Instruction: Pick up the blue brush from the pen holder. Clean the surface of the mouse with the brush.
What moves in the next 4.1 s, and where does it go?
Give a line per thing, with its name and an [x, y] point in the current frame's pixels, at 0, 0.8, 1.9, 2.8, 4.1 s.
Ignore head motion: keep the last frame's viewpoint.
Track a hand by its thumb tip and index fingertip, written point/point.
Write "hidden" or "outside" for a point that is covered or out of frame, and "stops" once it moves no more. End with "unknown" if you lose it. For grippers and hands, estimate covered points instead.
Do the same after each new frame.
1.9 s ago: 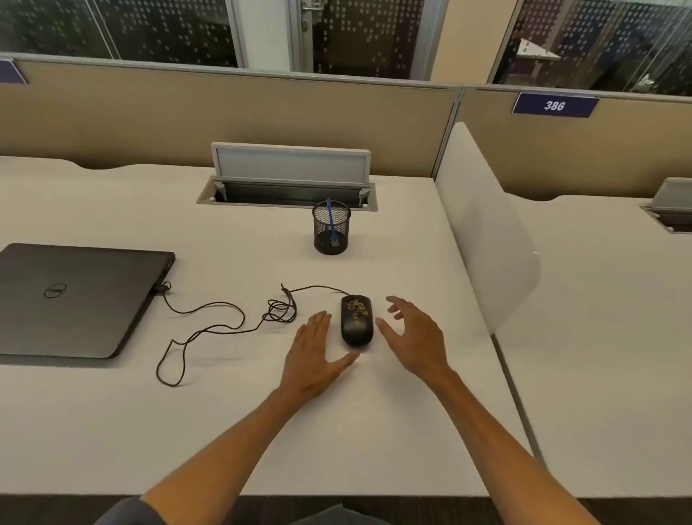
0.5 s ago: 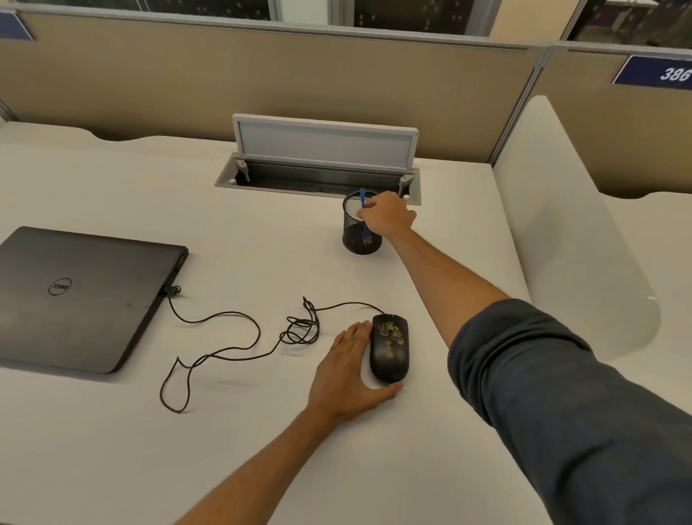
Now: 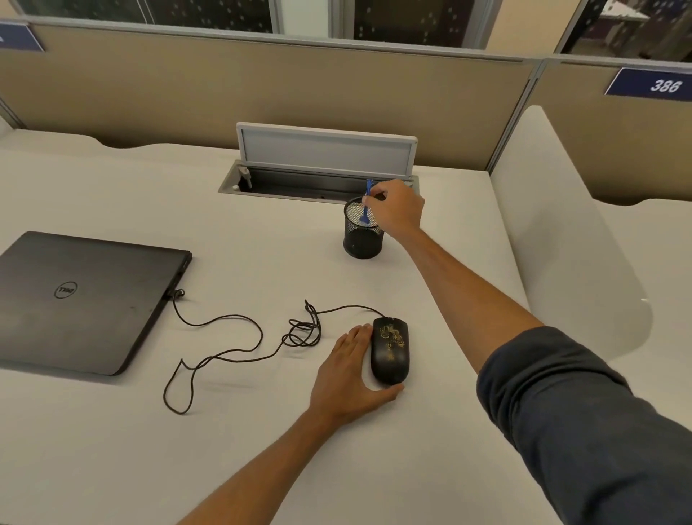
small blue brush: [367, 205] [445, 292] [439, 318] [412, 322] [400, 304]
right hand: [366, 192]/[370, 192] [447, 279]/[448, 277] [431, 308]/[438, 305] [405, 311]/[411, 306] [393, 298]/[402, 286]

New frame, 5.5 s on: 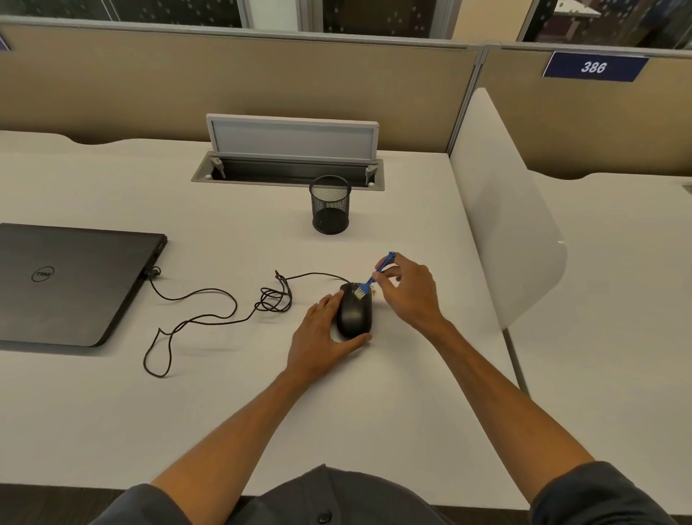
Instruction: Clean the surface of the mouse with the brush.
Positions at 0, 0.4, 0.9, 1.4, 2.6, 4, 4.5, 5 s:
small blue brush: [374, 276] [376, 285] [383, 289] [384, 313] [373, 276] [355, 263] [369, 268] [383, 271]
right hand: [373, 272]/[380, 267] [375, 283]/[379, 277] [381, 288]/[387, 282] [381, 311]/[387, 305] [371, 271]/[375, 268] [351, 259]/[361, 252] [366, 264]/[373, 260] [382, 265]/[390, 262]

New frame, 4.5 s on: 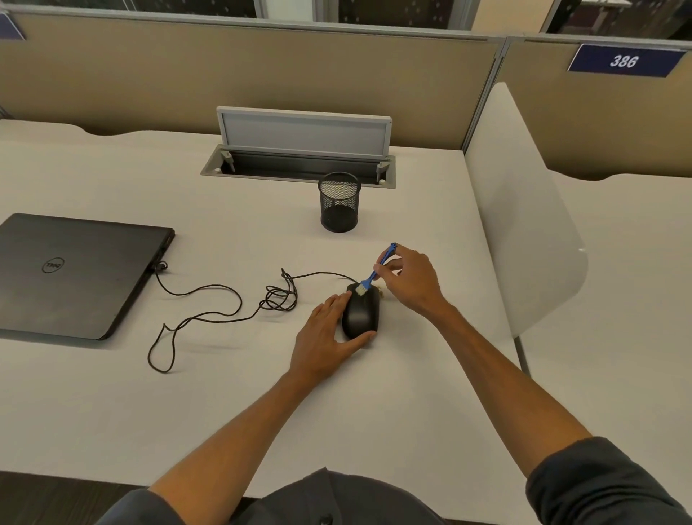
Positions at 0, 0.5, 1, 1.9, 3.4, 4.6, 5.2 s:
small blue brush: [376, 270] [392, 273] [384, 263] [371, 291] [395, 314] [398, 267] [360, 274]
right hand: [374, 265]/[382, 261] [390, 267]/[399, 263] [380, 258]/[389, 255] [368, 288]/[377, 283] [393, 307]/[397, 304] [396, 264]/[402, 261] [355, 271]/[363, 263]

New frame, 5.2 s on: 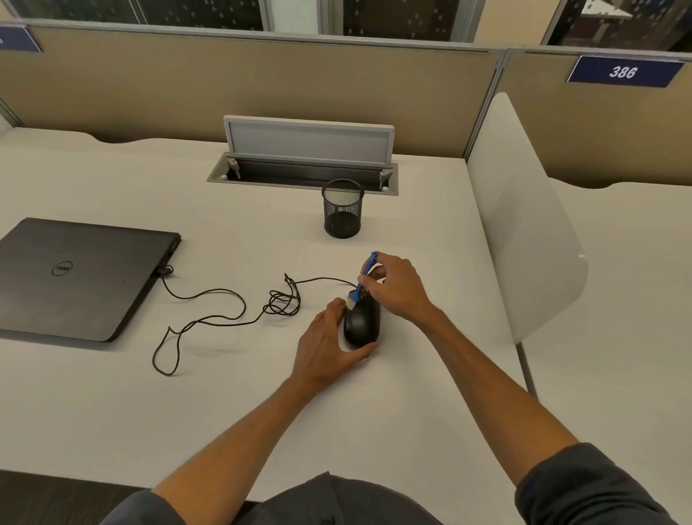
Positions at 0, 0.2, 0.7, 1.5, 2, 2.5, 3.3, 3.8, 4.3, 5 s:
small blue brush: [362, 279] [365, 271] [373, 277] [371, 271] [370, 262] [373, 269] [389, 276] [386, 268] [385, 269] [379, 275]
right hand: [357, 276]/[366, 268] [360, 266]/[370, 258] [368, 273]/[375, 267] [366, 265]/[373, 264] [365, 254]/[370, 260] [368, 258]/[374, 264] [392, 263]/[391, 268] [387, 258]/[389, 262] [385, 259]/[387, 264] [382, 264]/[386, 267]

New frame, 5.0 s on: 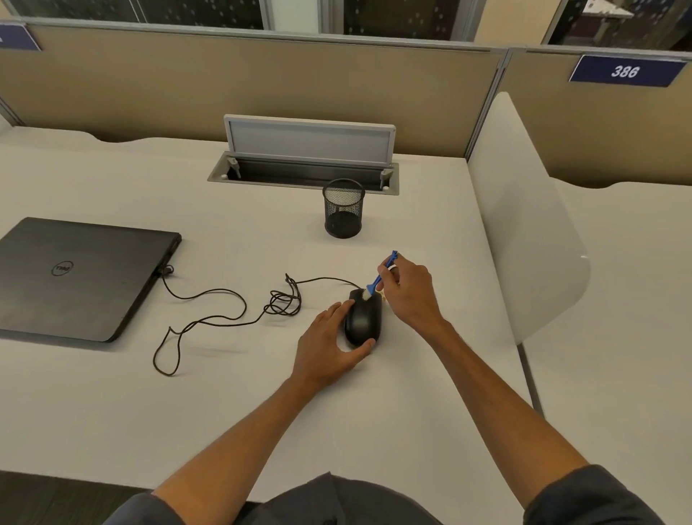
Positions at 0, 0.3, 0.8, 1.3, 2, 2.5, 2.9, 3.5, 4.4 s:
right hand: [383, 264]/[387, 267] [385, 264]/[389, 269] [387, 264]/[389, 267] [397, 264]/[394, 269] [396, 267]/[394, 271] [378, 264]/[378, 267] [375, 259]/[379, 261] [382, 273]/[381, 277] [386, 265]/[388, 272]

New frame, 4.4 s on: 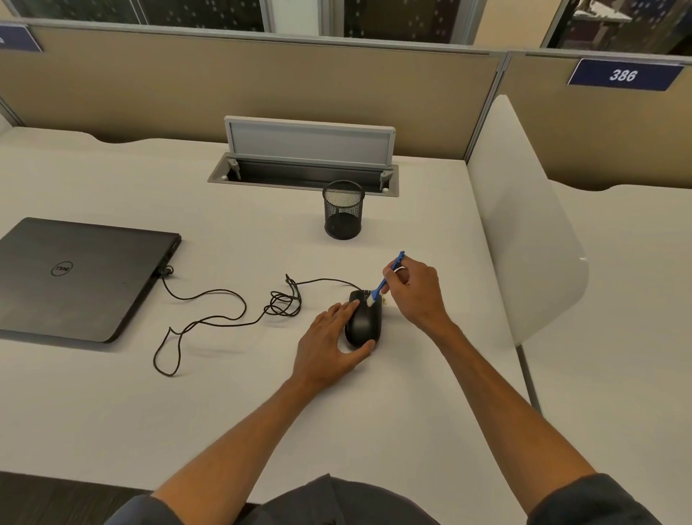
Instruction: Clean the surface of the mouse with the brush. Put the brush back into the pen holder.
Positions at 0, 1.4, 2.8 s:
small blue brush: [386, 278] [407, 225] [340, 200]
left hand: [372, 341]/[355, 299] [328, 331]/[327, 303] [292, 317]/[295, 297]
right hand: [386, 267]/[388, 273] [412, 221]/[415, 218] [335, 191]/[346, 190]

